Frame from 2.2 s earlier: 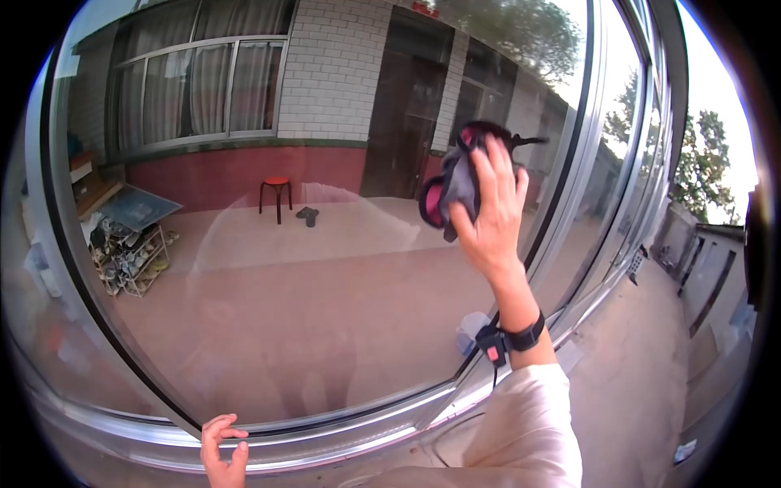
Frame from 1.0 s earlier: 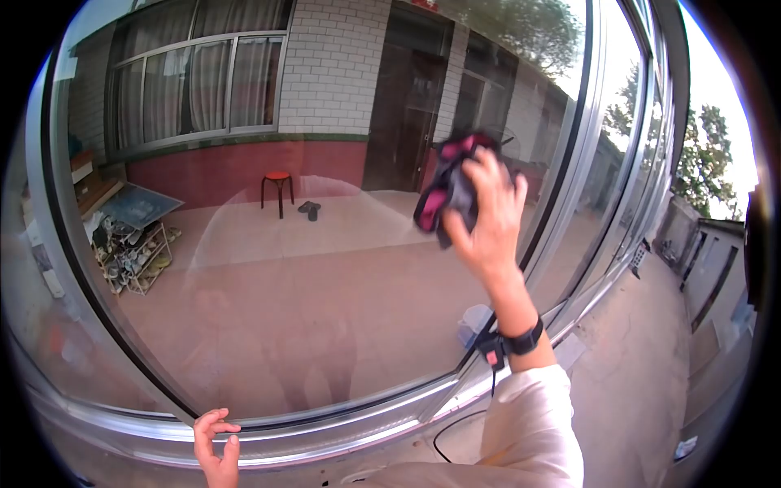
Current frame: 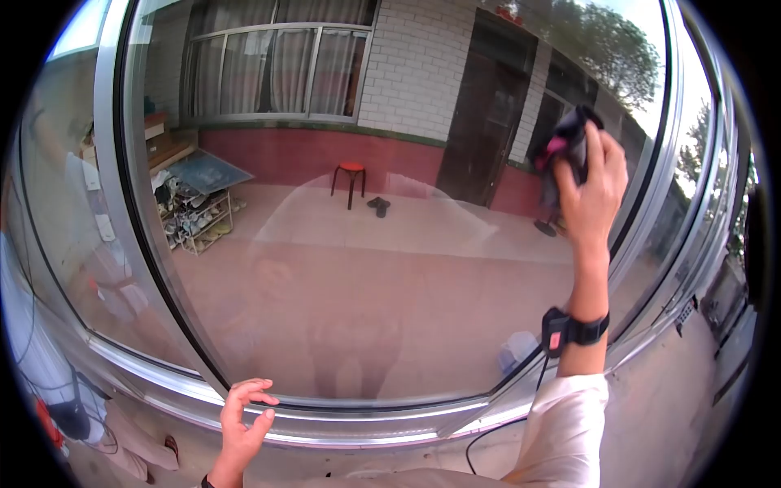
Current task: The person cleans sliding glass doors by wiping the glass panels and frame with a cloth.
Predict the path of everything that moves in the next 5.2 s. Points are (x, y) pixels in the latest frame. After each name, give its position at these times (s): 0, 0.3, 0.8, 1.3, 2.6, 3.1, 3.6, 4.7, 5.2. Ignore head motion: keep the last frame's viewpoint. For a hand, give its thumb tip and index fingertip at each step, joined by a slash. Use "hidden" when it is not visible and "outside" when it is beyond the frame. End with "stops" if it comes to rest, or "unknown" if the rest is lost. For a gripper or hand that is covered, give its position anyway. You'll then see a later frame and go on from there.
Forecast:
dark gray and pink cleaning cloth: (564, 152) (570, 145) (570, 159) (584, 157) (449, 228) (539, 129) (372, 315) (564, 145) (561, 152)
left hand: (270, 412)/(259, 387) (274, 408)/(265, 384) (274, 404)/(262, 378) (291, 406)/(283, 381) (268, 403)/(258, 382) (235, 414)/(223, 392) (266, 403)/(255, 377) (280, 389)/(273, 361) (282, 384)/(275, 357)
right hand: (560, 159)/(587, 124) (568, 147)/(591, 120) (577, 165)/(588, 134) (596, 165)/(598, 128) (435, 248)/(446, 190) (518, 130)/(528, 84) (394, 315)/(363, 295) (555, 165)/(576, 123) (548, 166)/(579, 123)

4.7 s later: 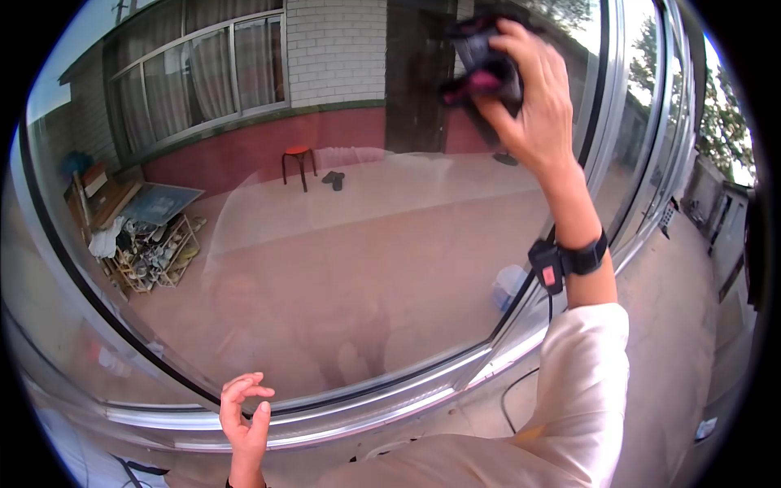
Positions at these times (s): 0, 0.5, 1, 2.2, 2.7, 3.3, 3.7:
dark gray and pink cleaning cloth: (486, 67) (485, 77) (491, 102) (502, 65) (459, 124) (268, 194) (574, 69)
left hand: (266, 406)/(250, 383) (267, 401)/(250, 377) (268, 403)/(253, 380) (258, 411)/(241, 388) (121, 439)/(91, 425) (224, 418)/(189, 400) (268, 417)/(230, 400)
right hand: (481, 94)/(494, 39) (473, 97)/(498, 38) (477, 101)/(508, 54) (497, 83)/(519, 40) (453, 127)/(469, 88) (294, 217)/(246, 185) (561, 50)/(570, 26)

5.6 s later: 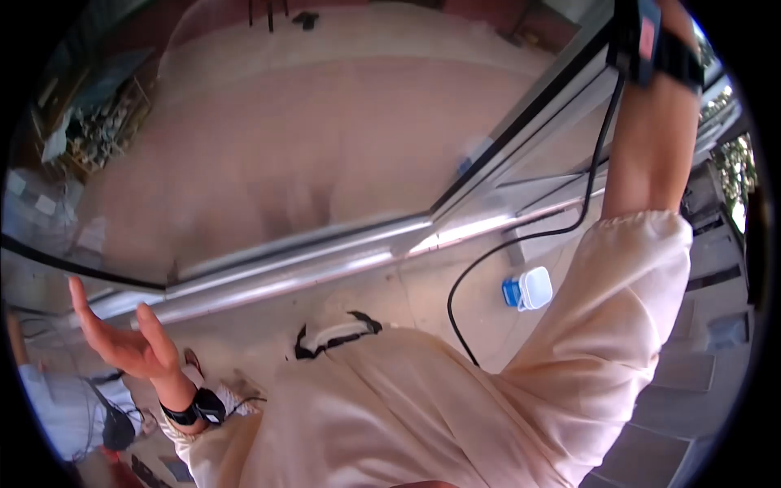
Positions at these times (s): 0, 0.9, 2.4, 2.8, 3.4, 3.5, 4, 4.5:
dark gray and pink cleaning cloth: hidden (490, 100) (241, 256) hidden (33, 202) hidden (161, 277) (213, 277)
left hand: (126, 302)/(74, 299) (136, 300)/(103, 290) (132, 410)/(99, 412) (123, 414)/(93, 410) (121, 398)/(96, 391) (120, 392)/(95, 385) (138, 404)/(120, 400) (151, 387)/(130, 376)

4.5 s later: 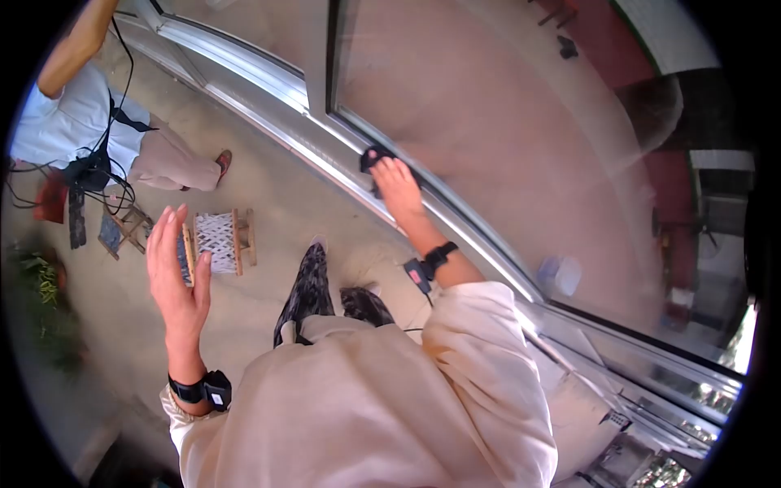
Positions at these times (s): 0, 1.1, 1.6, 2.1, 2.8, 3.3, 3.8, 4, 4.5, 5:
dark gray and pink cleaning cloth: (378, 165) (543, 298) (372, 192) (311, 50) (507, 279) (552, 336) (541, 328) (546, 361) (563, 380) (568, 387)
left hand: (197, 252)/(174, 213) (376, 208)/(373, 164) (261, 105)/(240, 34) (216, 190)/(201, 141) (420, 265)/(450, 234) (531, 366)/(551, 351) (538, 354)/(550, 330) (542, 356)/(545, 344) (561, 383)/(567, 378) (570, 381)/(581, 367)
right hand: (383, 185)/(375, 166) (538, 304)/(545, 308) (381, 190)/(398, 172) (300, 88)/(309, 38) (498, 296)/(508, 277) (550, 338)/(568, 329) (547, 330)/(545, 323) (559, 364)/(553, 353) (546, 381)/(540, 373) (564, 401)/(561, 394)

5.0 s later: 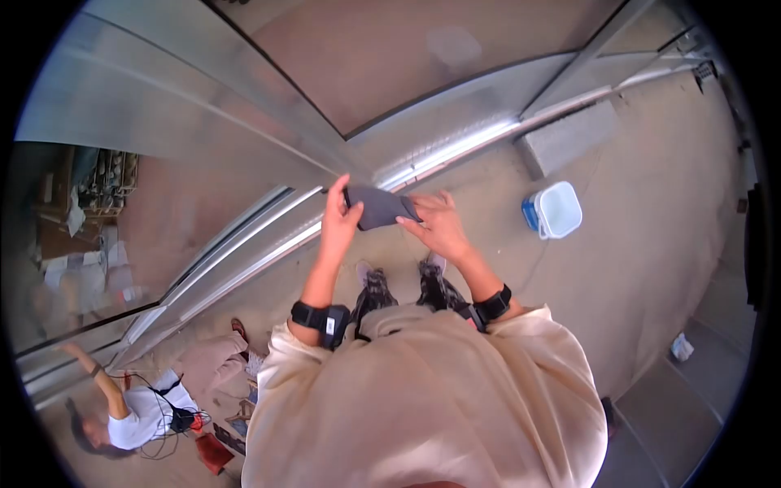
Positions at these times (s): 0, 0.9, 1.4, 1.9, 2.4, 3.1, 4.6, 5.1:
dark gray and pink cleaning cloth: (381, 207) (457, 106) (412, 76) (471, 38) (492, 3) outside hidden hidden
left hand: (361, 204)/(351, 175) (379, 222)/(375, 194) (329, 269)/(318, 252) (319, 273)/(309, 255) (318, 269)/(312, 251) (337, 260)/(330, 242) (326, 186)/(308, 181) (250, 127)/(178, 158)
right hand: (399, 224)/(403, 217) (481, 100)/(462, 86) (399, 82)/(432, 73) (464, 34)/(490, 35) (471, 9)/(506, 7) outside unknown

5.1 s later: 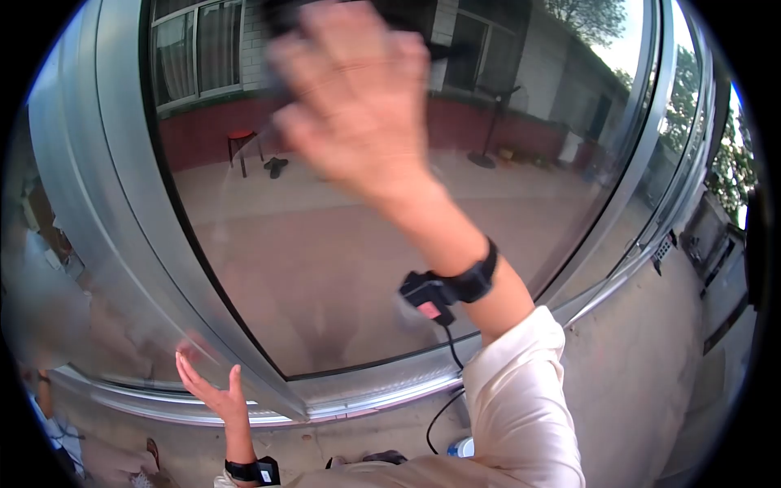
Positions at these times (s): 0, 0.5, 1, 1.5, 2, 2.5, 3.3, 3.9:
dark gray and pink cleaning cloth: (330, 43) outside (641, 16) hidden outside outside hidden hidden
left hand: (231, 366)/(182, 356) (210, 334)/(168, 340) (211, 342)/(175, 345) (215, 349)/(177, 347) (218, 347)/(183, 347) (219, 348)/(183, 348) (226, 352)/(191, 344) (227, 352)/(184, 346)
right hand: (293, 112)/(289, 51) (587, 6)/outside outside/(643, 6) unknown

